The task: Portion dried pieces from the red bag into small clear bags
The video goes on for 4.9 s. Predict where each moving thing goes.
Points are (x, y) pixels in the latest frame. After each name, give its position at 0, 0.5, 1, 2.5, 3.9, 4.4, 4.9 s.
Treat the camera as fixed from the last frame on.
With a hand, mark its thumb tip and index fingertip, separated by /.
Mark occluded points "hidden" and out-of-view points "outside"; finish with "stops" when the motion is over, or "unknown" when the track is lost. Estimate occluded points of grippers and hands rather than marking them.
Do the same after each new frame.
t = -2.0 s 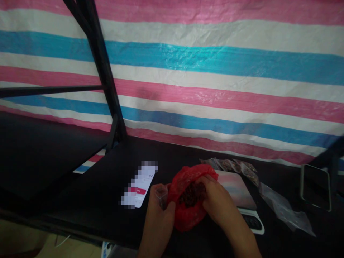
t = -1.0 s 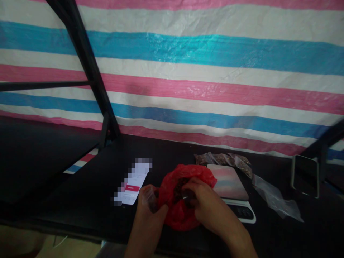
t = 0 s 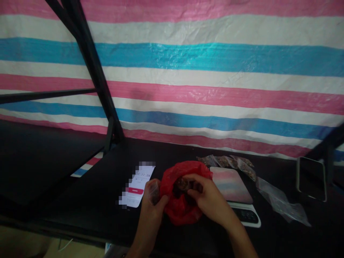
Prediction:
small clear zip bag: (154, 192) (166, 199) (166, 195) (155, 187) (164, 195) (149, 187) (158, 205)
small clear scoop cup: (187, 186) (171, 194) (171, 189) (187, 187) (169, 191) (183, 189) hidden
left hand: (169, 192)/(162, 185) (172, 192)/(173, 190) (172, 193)/(174, 185) (167, 186)/(160, 179) (171, 194)/(171, 177) (153, 187)/(149, 170) (157, 195)/(156, 187)
right hand: (189, 192)/(179, 181) (180, 203)/(161, 190) (187, 195)/(163, 182) (185, 194)/(177, 182) (183, 193)/(159, 188) (191, 188)/(183, 177) (170, 190)/(165, 192)

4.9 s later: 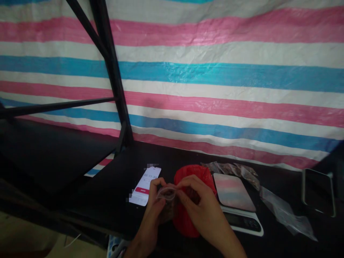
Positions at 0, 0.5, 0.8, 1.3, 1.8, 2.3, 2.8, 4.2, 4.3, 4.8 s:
small clear zip bag: (167, 201) (174, 184) (186, 187) (193, 196) (192, 197) (190, 198) stops
left hand: (167, 192)/(164, 187) (171, 177)/(176, 173) (179, 184)/(185, 174) (180, 207)/(186, 199) (170, 208)/(175, 195) (173, 211)/(179, 194) (189, 212)/(193, 210) (179, 205)/(185, 197) (177, 204)/(183, 195) (176, 202)/(181, 193)
right hand: (177, 190)/(172, 191) (184, 179)/(180, 179) (192, 176)/(191, 176) (197, 181)/(195, 181) (193, 184)/(189, 184) (190, 184)/(190, 186) (187, 184)/(186, 185) stops

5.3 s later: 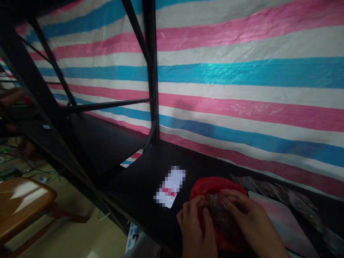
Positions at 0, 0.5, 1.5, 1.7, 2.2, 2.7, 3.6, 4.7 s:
small clear zip bag: (218, 210) (223, 205) (221, 208) (220, 208) (219, 207) (223, 211) (218, 209) (280, 225)
left hand: (202, 208)/(205, 200) (212, 198)/(217, 193) (220, 196)/(221, 200) (219, 196)/(220, 198) (219, 196)/(221, 198) (220, 199)/(224, 199) (217, 197)/(219, 197) (197, 182)/(202, 185)
right hand: (221, 196)/(217, 192) (232, 198)/(227, 197) (230, 198)/(225, 197) (229, 197)/(223, 196) (226, 196)/(220, 197) (225, 198)/(222, 201) (224, 198)/(220, 200) (292, 207)/(287, 202)

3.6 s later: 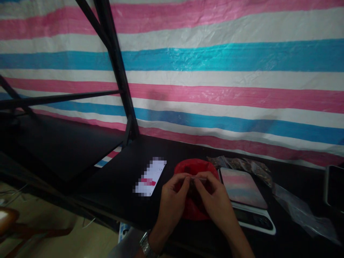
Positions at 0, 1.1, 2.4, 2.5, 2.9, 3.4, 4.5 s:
small clear zip bag: (192, 188) (243, 190) (244, 190) (244, 190) (244, 190) (245, 190) (189, 175)
left hand: (190, 177)/(193, 177) (170, 168)/(177, 170) (160, 168)/(167, 176) (161, 168)/(167, 176) (163, 169)/(169, 177) (163, 168)/(169, 177) (194, 175)/(194, 183)
right hand: (195, 177)/(193, 179) (250, 173)/(248, 171) (286, 182)/(283, 179) (283, 183)/(279, 180) (265, 183)/(259, 179) (262, 183)/(258, 186) (189, 181)/(194, 188)

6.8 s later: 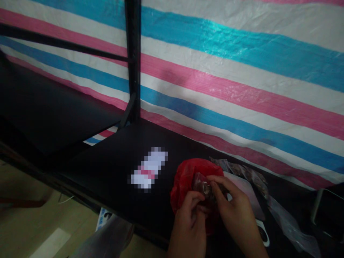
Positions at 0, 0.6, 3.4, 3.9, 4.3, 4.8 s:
small clear zip bag: (204, 189) (205, 189) (236, 194) (218, 227) (171, 207) (173, 198)
small clear scoop cup: hidden hidden hidden (219, 185) (200, 181) (192, 179)
left hand: (205, 205)/(207, 199) (199, 212)/(197, 193) unknown
right hand: (210, 181)/(204, 180) (213, 181)/(207, 178) (256, 183)/(252, 187) (255, 217)/(251, 225) (198, 184)/(196, 174) (192, 183)/(183, 173)

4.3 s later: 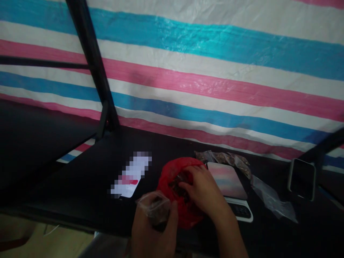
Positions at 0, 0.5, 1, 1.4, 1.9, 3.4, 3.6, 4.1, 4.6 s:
small clear zip bag: (156, 210) (156, 200) (173, 189) (183, 187) (166, 181) (231, 184) (231, 184) (231, 184) (229, 179)
small clear scoop cup: (183, 178) (175, 177) (195, 170) (202, 177) hidden (183, 175) stops
left hand: (171, 201)/(164, 200) (169, 195)/(165, 191) (182, 185)/(173, 178) (187, 186)/(183, 176) (178, 177)/(168, 171) (201, 189)/(206, 186) (199, 201)/(208, 199) unknown
right hand: (182, 181)/(180, 172) (176, 182)/(166, 173) (197, 176)/(191, 163) (211, 187)/(184, 178) (186, 180)/(178, 164) (251, 172)/(242, 170) (255, 171)/(244, 171) (245, 167)/(238, 167) (239, 170)/(235, 161)

